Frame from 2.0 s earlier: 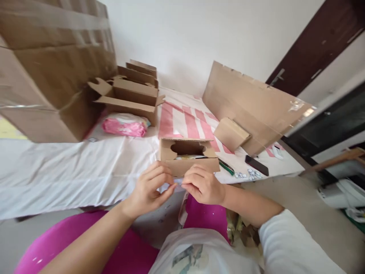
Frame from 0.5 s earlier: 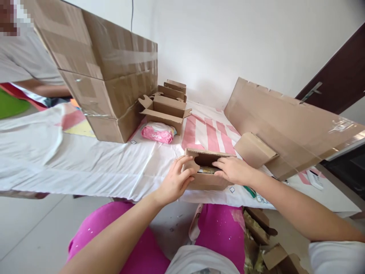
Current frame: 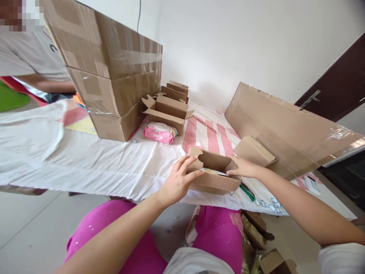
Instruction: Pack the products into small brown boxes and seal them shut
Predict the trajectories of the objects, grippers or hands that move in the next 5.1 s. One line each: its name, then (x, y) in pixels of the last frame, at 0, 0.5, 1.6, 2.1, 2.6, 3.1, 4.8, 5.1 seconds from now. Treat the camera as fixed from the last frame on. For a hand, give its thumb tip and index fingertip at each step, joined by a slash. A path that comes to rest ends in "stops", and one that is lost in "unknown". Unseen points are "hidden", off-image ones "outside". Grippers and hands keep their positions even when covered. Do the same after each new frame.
small brown cardboard box: (213, 173) (215, 168) (155, 143) (162, 129) stops
white Super Meal snack packet: (213, 172) (207, 170) (219, 177) (216, 177) (219, 170) (217, 144) hidden (160, 153)
left hand: (189, 175)/(203, 171) (191, 175)/(194, 157) (120, 144)/(118, 139) (129, 140)/(110, 130) (200, 175)/(198, 159) (192, 167)/(189, 157) unknown
right hand: (227, 173)/(225, 156) (223, 175)/(219, 175) (224, 173)/(222, 173) (226, 183)/(223, 172) (224, 175)/(225, 171) (221, 143)/(222, 141) (183, 168)/(180, 167) (183, 168)/(181, 168)

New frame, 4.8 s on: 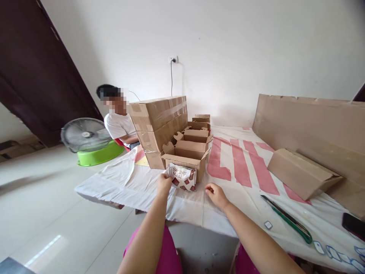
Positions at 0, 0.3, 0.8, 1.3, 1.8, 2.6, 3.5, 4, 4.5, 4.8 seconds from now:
white Super Meal snack packet: hidden (184, 177) (182, 170) stops
small brown cardboard box: (302, 174) (302, 174) (302, 174) (297, 174) (278, 164) (224, 197) (220, 197) (224, 195) stops
green utility knife: (287, 219) (287, 219) (287, 219) (287, 219) (287, 219) (277, 208) (207, 178) (269, 177) (239, 175) (244, 175)
right hand: (207, 191)/(204, 189) (207, 191)/(204, 191) (212, 189)/(210, 184) (297, 175)/(309, 171) (286, 168)/(286, 162) (273, 207)/(272, 201) (216, 178)/(216, 180) (251, 180)/(250, 185) (232, 175)/(232, 176) (228, 180)/(228, 181)

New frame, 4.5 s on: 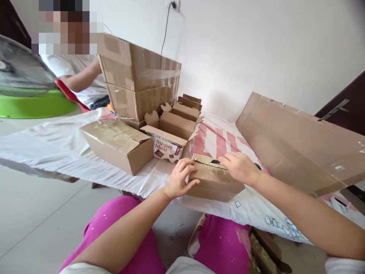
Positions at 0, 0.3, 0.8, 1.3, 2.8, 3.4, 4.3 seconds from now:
green utility knife: (234, 163) (237, 163) (259, 170) (232, 165) (247, 199) (261, 211) (261, 211)
left hand: (199, 182)/(197, 171) (199, 181)/(197, 173) (200, 181)/(200, 167) (199, 180)/(201, 172) (198, 179)/(203, 173) (197, 179)/(203, 173) (199, 187)/(207, 186)
right hand: (224, 162)/(222, 163) (217, 166)/(215, 167) (233, 170)/(234, 171) (215, 163)/(215, 164) (245, 191)/(244, 194) (219, 164)/(217, 167) (251, 162)/(247, 160)

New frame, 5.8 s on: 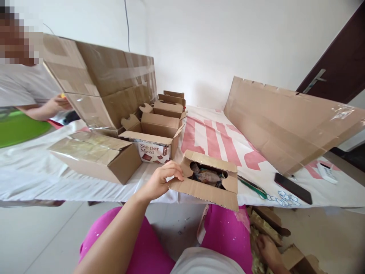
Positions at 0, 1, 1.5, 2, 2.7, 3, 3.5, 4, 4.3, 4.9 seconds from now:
small brown cardboard box: (208, 180) (210, 175) (209, 171) (189, 170) (195, 196) (195, 203) (200, 197) (205, 195) (203, 193) (199, 188)
colorful cartoon snack packet: (208, 177) (208, 177) (208, 177) (208, 177) (208, 177) (208, 177) (208, 177) (208, 177) (196, 191) (195, 184)
left hand: (181, 180)/(183, 182) (169, 168)/(169, 164) (186, 185)/(182, 155) (165, 171)/(164, 160) (171, 180)/(173, 176) (174, 182)/(177, 160) (176, 173)/(180, 162) (175, 172)/(181, 161) (154, 199)/(178, 158) (168, 207)/(172, 159)
right hand: (260, 233)/(263, 241) (222, 194)/(220, 192) (216, 186)/(228, 167) (219, 190)/(225, 174) (227, 189)/(226, 174) (227, 193)/(233, 175) (213, 204)/(211, 196) (227, 196)/(225, 191) (211, 199)/(212, 190) (206, 173)/(203, 178)

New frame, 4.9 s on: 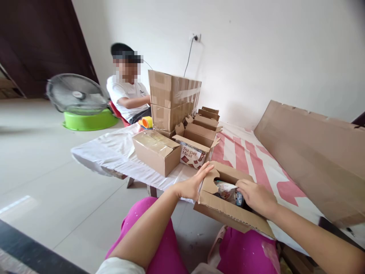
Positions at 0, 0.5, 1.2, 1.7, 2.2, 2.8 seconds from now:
small brown cardboard box: (231, 199) (198, 170) (193, 171) (193, 171) (193, 171) (203, 156)
colorful cartoon snack packet: (230, 193) (256, 188) (252, 205) (281, 158) (241, 196) (239, 196)
left hand: (206, 205)/(212, 164) (174, 172)/(177, 149) (232, 220)/(231, 195) (266, 176)/(254, 155) (197, 193)/(183, 181) (205, 168)/(189, 158)
right hand: (240, 187)/(236, 190) (277, 190)/(273, 186) (253, 213)/(258, 206) (282, 160)/(282, 157) (244, 192)/(242, 188) (244, 192)/(242, 188)

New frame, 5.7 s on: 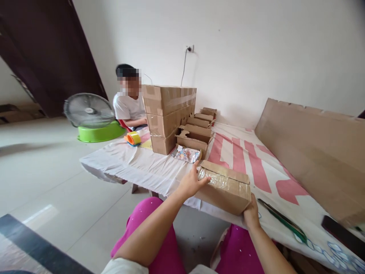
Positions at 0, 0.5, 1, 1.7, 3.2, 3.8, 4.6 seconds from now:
small brown box with glossy tape: (222, 186) (221, 185) (221, 185) (215, 184) (222, 179) (214, 181) (218, 178)
green utility knife: (283, 219) (283, 219) (283, 219) (269, 177) (272, 180) (271, 208) (271, 208)
left hand: (208, 178)/(198, 162) (206, 189)/(202, 170) (205, 185)/(201, 167) (205, 186)/(202, 172) (206, 182)/(206, 175) (199, 181)/(202, 173) (195, 177)/(201, 171)
right hand: (244, 195)/(241, 191) (241, 195)/(241, 191) (251, 191)/(251, 188) (264, 176)/(264, 168) (267, 180)/(261, 169) (260, 195)/(256, 183) (231, 214)/(226, 199)

